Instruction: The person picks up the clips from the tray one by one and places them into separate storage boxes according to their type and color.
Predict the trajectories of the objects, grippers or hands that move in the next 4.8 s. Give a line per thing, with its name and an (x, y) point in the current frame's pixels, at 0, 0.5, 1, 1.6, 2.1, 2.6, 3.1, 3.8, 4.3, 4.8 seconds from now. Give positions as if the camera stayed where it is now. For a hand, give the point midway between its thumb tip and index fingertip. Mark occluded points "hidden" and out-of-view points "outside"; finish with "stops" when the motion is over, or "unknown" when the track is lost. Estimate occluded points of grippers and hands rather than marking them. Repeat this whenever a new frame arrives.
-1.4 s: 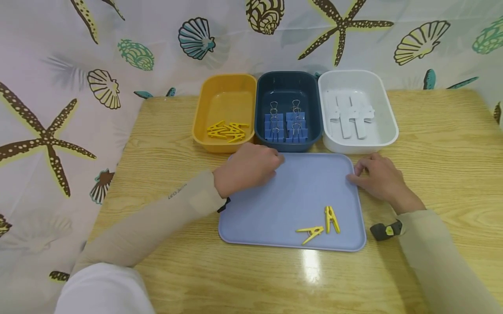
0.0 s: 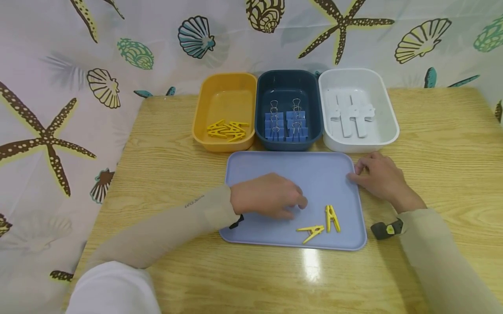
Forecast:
yellow clothespin: (313, 232) (313, 232) (314, 232) (313, 232) (314, 227) (322, 227) (318, 223) (307, 215) (298, 208) (290, 197)
yellow clothespin: (332, 217) (332, 217) (332, 217) (332, 217) (332, 217) (334, 224) (329, 219) (316, 209) (306, 202) (298, 190)
left hand: (295, 210) (299, 222) (302, 223) (304, 230) (318, 213) (325, 216) (317, 213) (304, 206) (295, 200) (289, 191)

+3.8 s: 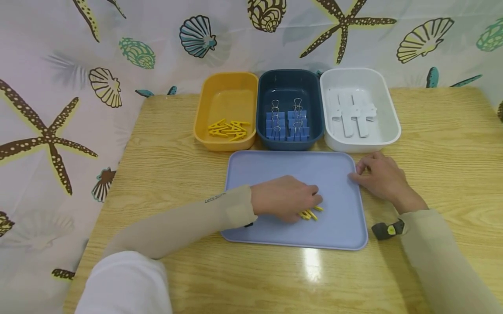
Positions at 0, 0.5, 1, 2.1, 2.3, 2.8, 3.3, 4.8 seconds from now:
yellow clothespin: (308, 215) (299, 207) (291, 197) (269, 170) (265, 167) (256, 157) (249, 147) (239, 120)
yellow clothespin: (317, 208) (307, 201) (299, 190) (275, 163) (272, 159) (264, 149) (256, 139) (242, 112)
left hand: (305, 206) (296, 200) (290, 191) (268, 169) (265, 166) (257, 157) (251, 147) (241, 121)

